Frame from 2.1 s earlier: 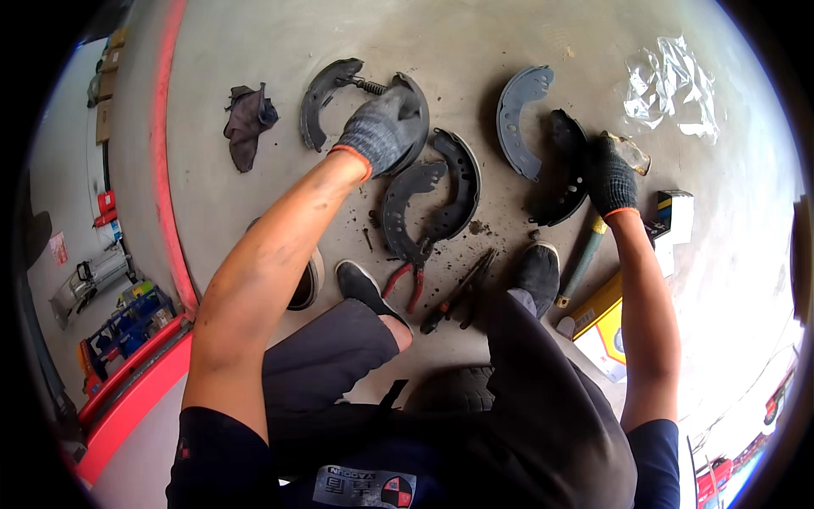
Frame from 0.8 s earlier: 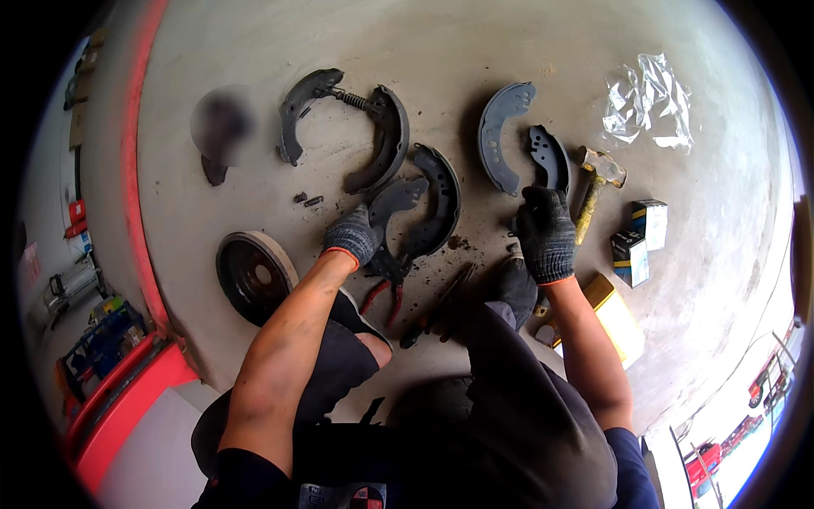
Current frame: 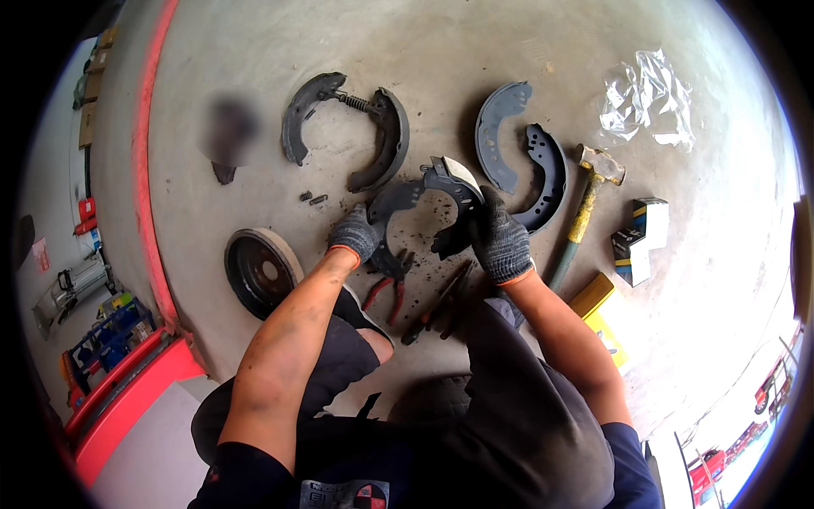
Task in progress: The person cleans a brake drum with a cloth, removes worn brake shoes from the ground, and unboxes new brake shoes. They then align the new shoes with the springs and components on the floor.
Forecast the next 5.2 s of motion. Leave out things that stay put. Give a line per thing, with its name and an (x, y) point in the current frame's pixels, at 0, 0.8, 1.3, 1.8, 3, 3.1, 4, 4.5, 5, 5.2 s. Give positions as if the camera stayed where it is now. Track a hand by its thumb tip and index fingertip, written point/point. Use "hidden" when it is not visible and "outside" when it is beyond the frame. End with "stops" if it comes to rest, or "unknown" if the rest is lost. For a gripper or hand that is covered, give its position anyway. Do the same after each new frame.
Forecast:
brake shoe pair joined by spring: (357, 102) (357, 102) (357, 102) (377, 106) (409, 132) (407, 131) (363, 114) stops
dark gray brake shoe: (379, 214) (294, 163) (247, 136) (261, 145) (283, 142) stops
small springs, caps and pins: (356, 244) (356, 244) (356, 244) (356, 244) (356, 244) (356, 244) (356, 244) (348, 251) (308, 238) (293, 233)
left hand: (378, 221)/(362, 209) (296, 178)/(287, 166) (250, 141)/(242, 135) (268, 146)/(263, 141) (291, 156)/(282, 145) (304, 187)/(299, 176) (329, 201)/(332, 193) (326, 216)/(333, 207) (293, 214)/(302, 200) (278, 211)/(286, 198)
right hand: (469, 218)/(484, 189) (463, 201)/(478, 196) (444, 204)/(458, 199) (416, 169)/(428, 174) (462, 187)/(465, 189) (454, 183)/(456, 186) (358, 206)/(365, 192) (362, 251)/(366, 226) (313, 228)/(315, 217) (336, 234)/(332, 219)

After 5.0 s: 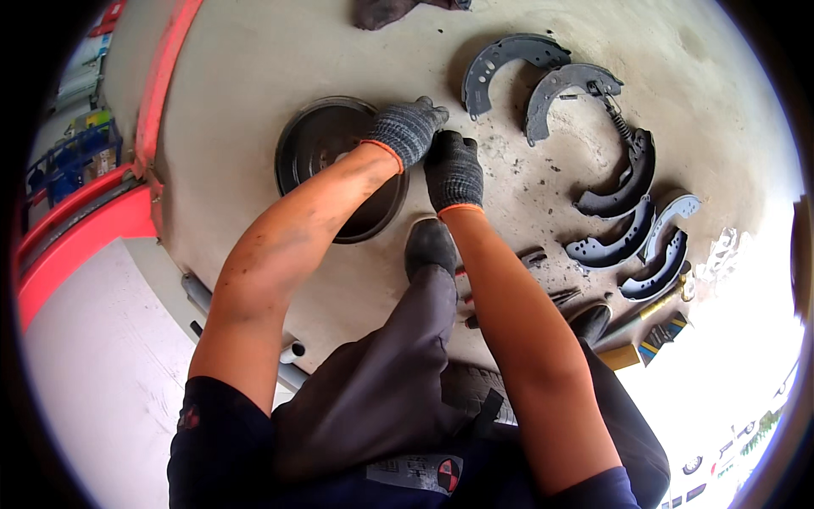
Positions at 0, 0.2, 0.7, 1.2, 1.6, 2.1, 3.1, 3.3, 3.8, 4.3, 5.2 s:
brake shoe pair joined by spring: (619, 123) (619, 123) (619, 123) (619, 123) (619, 123) (616, 119) (576, 146) (579, 147) (571, 142) stops
black brake shoe with pale lining: (625, 246) (625, 246) (625, 246) (625, 246) (625, 246) (625, 246) (625, 246) (625, 246) (625, 246) (625, 246) (638, 263)
small springs, caps and pins: (450, 170) (434, 151) stops
left hand: (424, 123)/(439, 114) (401, 106)/(414, 97) (421, 142)/(427, 118) (465, 216)/(473, 197) (472, 145)/(479, 131) (531, 132)/(534, 111) (502, 167)/(475, 121) (494, 166)/(490, 146) (497, 159)/(491, 141) (517, 132)/(501, 102) (524, 151)/(523, 105)
right hand: (439, 155)/(446, 144) (475, 184)/(478, 165) (471, 223)/(479, 212) (488, 241)/(495, 234) (518, 222)/(515, 208) (630, 328)/(628, 320) (602, 281)/(598, 273) (601, 276)/(596, 270) (602, 273)/(597, 267) (604, 272)/(599, 269) (614, 260)/(611, 255)

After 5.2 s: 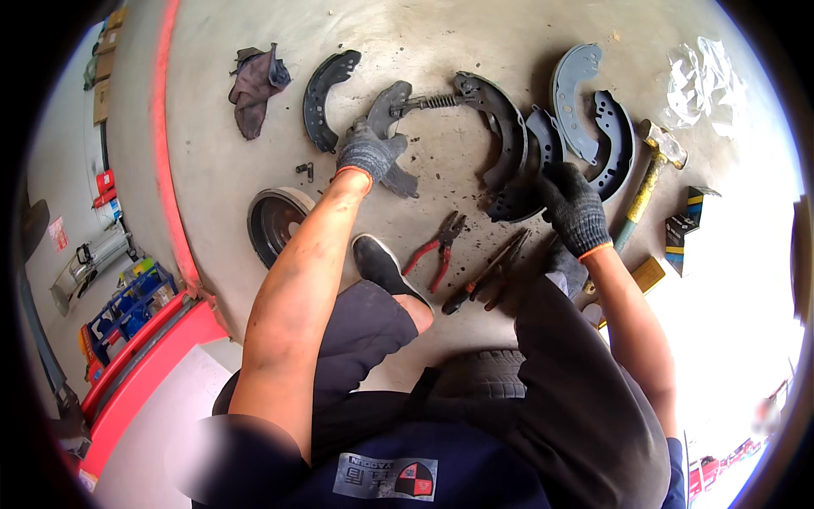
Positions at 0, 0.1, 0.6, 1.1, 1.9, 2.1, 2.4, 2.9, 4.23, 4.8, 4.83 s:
brake shoe pair joined by spring: (438, 101) (435, 100) (434, 100) (433, 100) (443, 100) (442, 111) (442, 115) (457, 120) (467, 128) stops
black brake shoe with pale lining: (544, 165) (539, 162) (561, 175) stops
left hand: (398, 144)/(381, 108) (397, 142)/(391, 94) (383, 140)/(352, 111) (456, 156)/(450, 147) (391, 159)/(356, 134) (396, 175)/(364, 155) (362, 162)/(371, 160) (372, 157)/(369, 152) (389, 167)/(402, 151) (383, 157)/(416, 159) (382, 159)/(412, 160)
right hand: (542, 179)/(548, 176) (533, 171)/(539, 161) (551, 185)/(559, 182) (542, 189)/(553, 203) (503, 187)/(501, 190) (436, 160)/(426, 161) (402, 157)/(394, 168) (411, 169)/(407, 159) (435, 159)/(430, 178) (415, 189)/(413, 188) (414, 191)/(414, 191)

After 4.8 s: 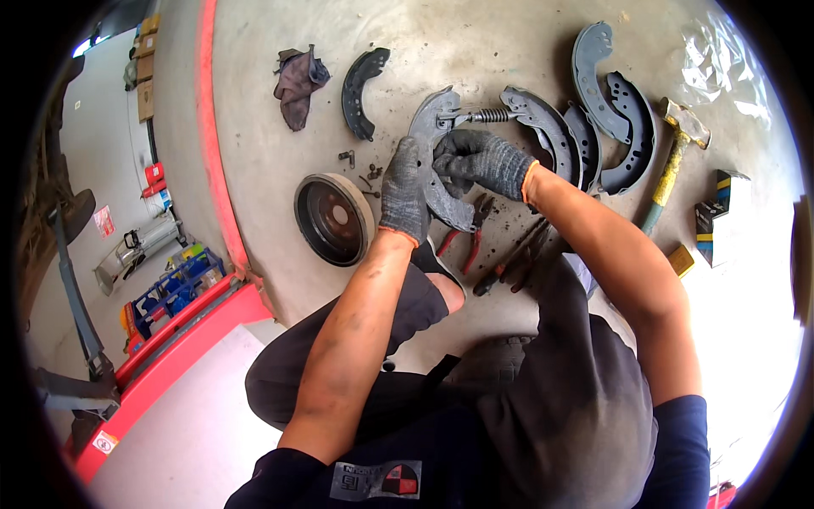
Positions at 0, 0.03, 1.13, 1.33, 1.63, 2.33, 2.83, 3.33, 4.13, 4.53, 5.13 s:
brake shoe pair joined by spring: (491, 116) (491, 116) (476, 122) (476, 122) (476, 122) (476, 122) (476, 122) (474, 123) (479, 121) (470, 123) (482, 120)
long needle-nose pliers: (530, 251) (530, 251) (530, 251) (534, 237) (528, 240) (474, 203) (473, 171) (477, 183) (471, 187) (471, 188) (482, 190)
left hand: (409, 142)/(442, 144) (409, 144)/(439, 146) (517, 267)/(502, 250) (539, 269)/(523, 252) (519, 263)/(511, 245) (479, 219)/(487, 214) (431, 158)/(422, 150) (436, 117)/(430, 122) (434, 133)/(433, 114) (434, 122)/(427, 119) (436, 122)/(431, 126)
right hand: (439, 170)/(439, 170) (438, 172)/(439, 173) (571, 211)/(570, 200) (571, 211)/(570, 201) (565, 211)/(562, 203) (496, 219)/(488, 210) (504, 212)/(501, 175) (514, 204)/(511, 189) (507, 211)/(502, 190) (509, 214)/(502, 189) (518, 217)/(505, 189)

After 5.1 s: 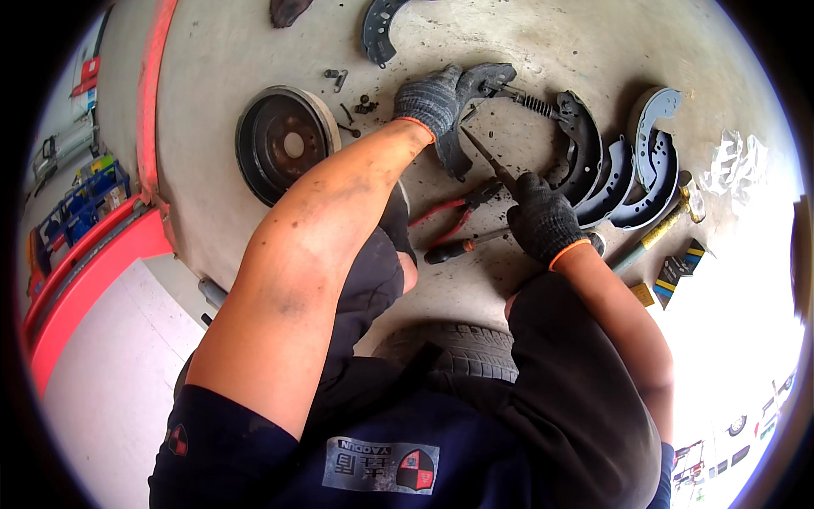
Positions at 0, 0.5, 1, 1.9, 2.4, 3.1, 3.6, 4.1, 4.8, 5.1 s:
brake shoe pair joined by spring: (537, 104) (534, 104) (533, 102) (534, 107) (565, 114) (556, 115) (554, 116) (554, 119) (545, 115) (546, 117)
long needle-nose pliers: (502, 173) (499, 173) (496, 160) (517, 198) (498, 232) stops
left hand: (469, 78)/(452, 78) (469, 77)/(451, 77) (468, 79)/(450, 79) (453, 101)/(441, 84) (469, 89)/(479, 90) (465, 101)/(467, 104) (465, 105)/(464, 104) (467, 103)/(460, 107) (458, 100)/(463, 105) (458, 101)/(464, 107)
right hand: (519, 210)/(512, 177) (510, 205)/(519, 186) (517, 182)/(517, 166) (531, 226)/(538, 206) (504, 257)/(505, 222) (486, 122)/(474, 124) (460, 149)/(461, 146) (445, 138)/(448, 139) (455, 148)/(458, 137) (461, 150)/(452, 139)

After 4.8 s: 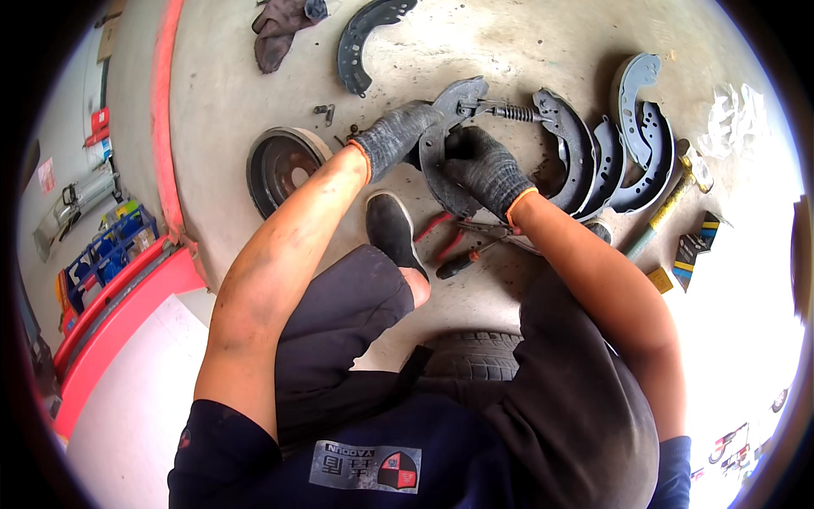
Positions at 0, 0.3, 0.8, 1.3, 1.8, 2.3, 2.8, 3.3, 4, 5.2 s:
brake shoe pair joined by spring: (515, 112) (515, 113) (514, 114) (513, 113) (506, 114) (509, 116) (501, 115) stops
left hand: (436, 114)/(445, 117) (435, 115)/(446, 119) (432, 121)/(442, 122) (437, 126)/(441, 120) (439, 173)/(431, 149) (450, 152)/(444, 141) (471, 152)/(464, 145) (444, 145)/(439, 125) (460, 139)/(464, 93) (471, 143)/(463, 140)
right hand: (441, 161)/(445, 149) (445, 162)/(438, 152) (449, 175)/(435, 164) (451, 176)/(435, 165) (445, 169)/(443, 151) (486, 159)/(487, 141) (493, 185)/(486, 178) (501, 198)/(494, 190) (514, 194)/(511, 181) (517, 195)/(514, 183)

